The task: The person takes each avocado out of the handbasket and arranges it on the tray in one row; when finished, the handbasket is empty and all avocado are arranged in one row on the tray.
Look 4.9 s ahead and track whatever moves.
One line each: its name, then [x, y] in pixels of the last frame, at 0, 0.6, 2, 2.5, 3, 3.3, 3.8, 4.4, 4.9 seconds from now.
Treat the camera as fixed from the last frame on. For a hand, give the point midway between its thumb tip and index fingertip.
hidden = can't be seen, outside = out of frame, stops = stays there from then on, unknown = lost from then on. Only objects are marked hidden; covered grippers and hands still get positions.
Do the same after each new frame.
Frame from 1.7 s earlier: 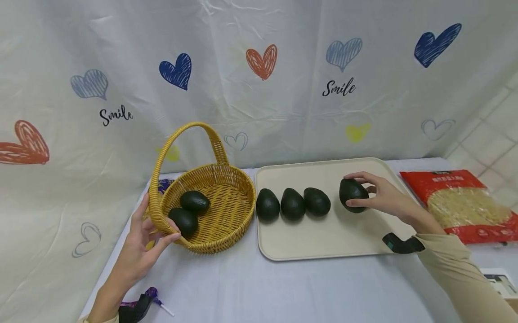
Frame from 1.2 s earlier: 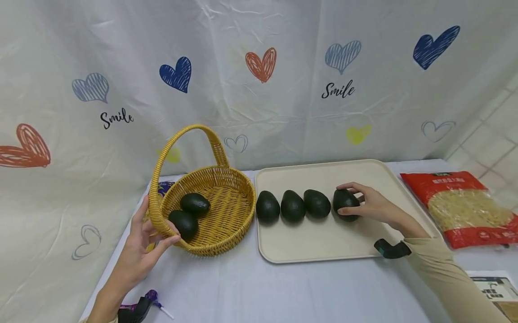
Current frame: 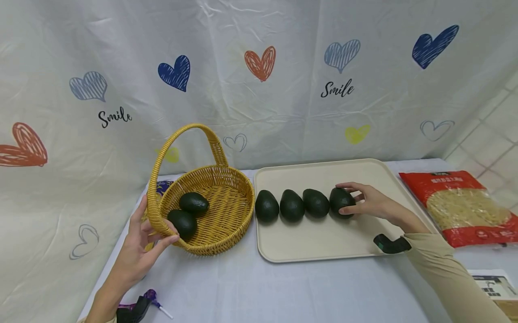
right hand: [346, 199] [347, 199] [344, 197] [345, 198] [349, 197] [351, 193] [312, 178] [212, 197] [193, 206]

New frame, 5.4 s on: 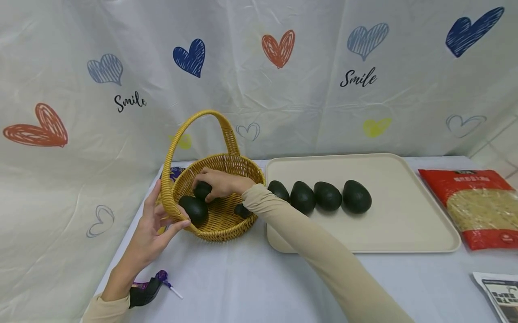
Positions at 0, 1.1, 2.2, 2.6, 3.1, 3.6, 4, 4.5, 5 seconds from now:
dark green avocado: [204, 190] [227, 198] [382, 180] [403, 197] [401, 207] [398, 203] [397, 204] [398, 200] [390, 196]
right hand: [206, 196] [223, 203] [385, 176] [406, 191] [402, 203] [406, 199] [406, 199] [413, 190] [396, 192]

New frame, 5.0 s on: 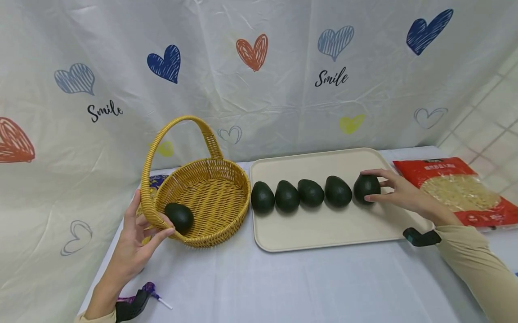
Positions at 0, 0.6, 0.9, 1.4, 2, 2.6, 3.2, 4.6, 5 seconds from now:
dark green avocado: [179, 217] [179, 217] [179, 217] [179, 217] [179, 217] [179, 217] [179, 217] [177, 216] [181, 201]
right hand: [372, 184] [371, 187] [371, 188] [371, 188] [370, 183] [340, 171] [222, 196] [179, 224] [183, 209]

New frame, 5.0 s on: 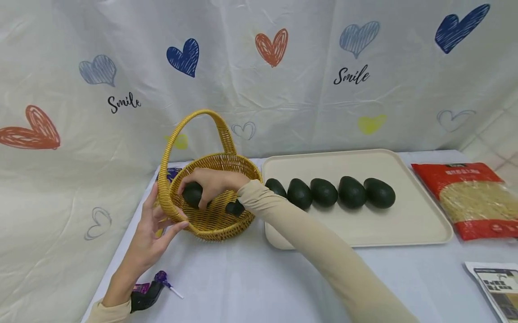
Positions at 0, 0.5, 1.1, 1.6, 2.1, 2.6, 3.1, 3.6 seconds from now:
dark green avocado: [195, 195] [249, 175] [379, 168] [428, 187] [419, 197] [415, 197] [409, 195] [410, 196]
right hand: [197, 202] [249, 180] [379, 168] [427, 184] [419, 195] [417, 195] [417, 191] [422, 185]

